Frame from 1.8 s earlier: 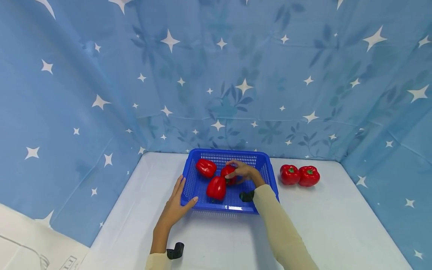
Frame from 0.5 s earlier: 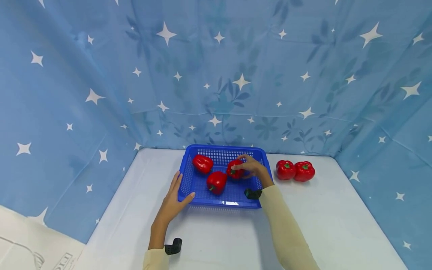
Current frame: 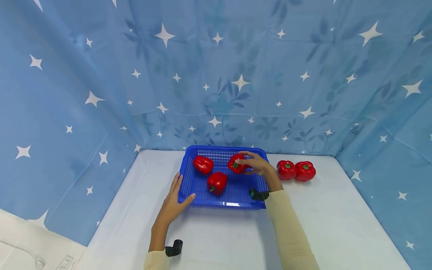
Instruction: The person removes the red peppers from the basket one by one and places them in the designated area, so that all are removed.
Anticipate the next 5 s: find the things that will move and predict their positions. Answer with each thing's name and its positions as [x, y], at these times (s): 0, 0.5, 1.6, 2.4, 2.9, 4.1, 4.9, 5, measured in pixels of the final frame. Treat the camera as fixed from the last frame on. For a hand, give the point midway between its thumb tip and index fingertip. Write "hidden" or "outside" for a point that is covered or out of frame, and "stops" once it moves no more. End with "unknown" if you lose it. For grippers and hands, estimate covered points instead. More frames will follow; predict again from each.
red bell pepper: [238, 164] [237, 164] [246, 158] [272, 160] [296, 173] [293, 186] stops
right hand: [241, 157] [242, 157] [254, 153] [280, 160] [303, 171] [300, 185] [301, 183] unknown

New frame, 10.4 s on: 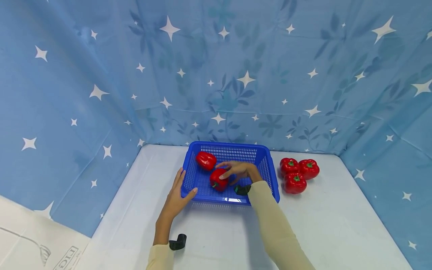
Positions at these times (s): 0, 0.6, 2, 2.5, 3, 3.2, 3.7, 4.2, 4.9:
red bell pepper: [219, 179] [219, 179] [221, 178] [221, 178] [222, 177] [224, 175] [228, 162] [234, 158] [242, 156]
right hand: [221, 173] [220, 175] [221, 176] [222, 177] [224, 174] [226, 173] [228, 159] [234, 156] [244, 153]

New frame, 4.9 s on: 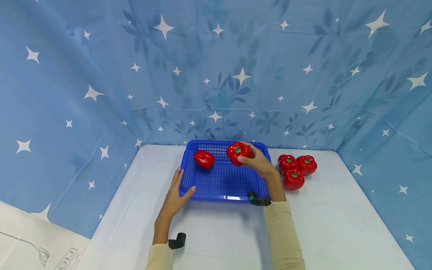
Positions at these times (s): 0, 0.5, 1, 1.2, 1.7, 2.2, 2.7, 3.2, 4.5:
red bell pepper: [239, 154] [246, 155] [275, 148] [289, 150] [315, 163] [319, 180] [315, 182] stops
right hand: [241, 151] [250, 151] [280, 144] [295, 146] [322, 159] [328, 174] [323, 177] stops

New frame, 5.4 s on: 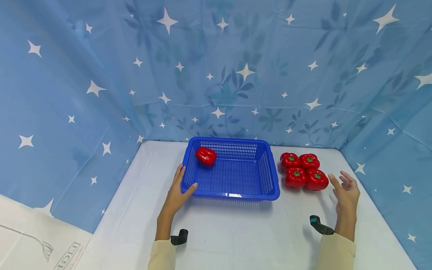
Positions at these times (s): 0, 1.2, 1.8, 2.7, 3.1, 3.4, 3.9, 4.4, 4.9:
right hand: [341, 172] [289, 134] [242, 143] [218, 154] [213, 155] [210, 155] [208, 156] [212, 156] [215, 152]

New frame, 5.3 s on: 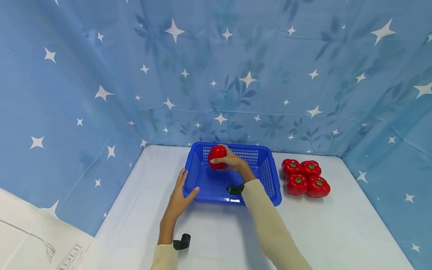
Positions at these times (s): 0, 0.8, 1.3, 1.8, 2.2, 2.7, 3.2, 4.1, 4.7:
red bell pepper: [218, 157] [228, 156] [238, 152] [252, 149] [260, 153] [269, 158] [287, 167] [313, 196] [303, 203]
right hand: [218, 154] [229, 152] [240, 149] [257, 146] [266, 149] [274, 154] [293, 164] [318, 195] [308, 204]

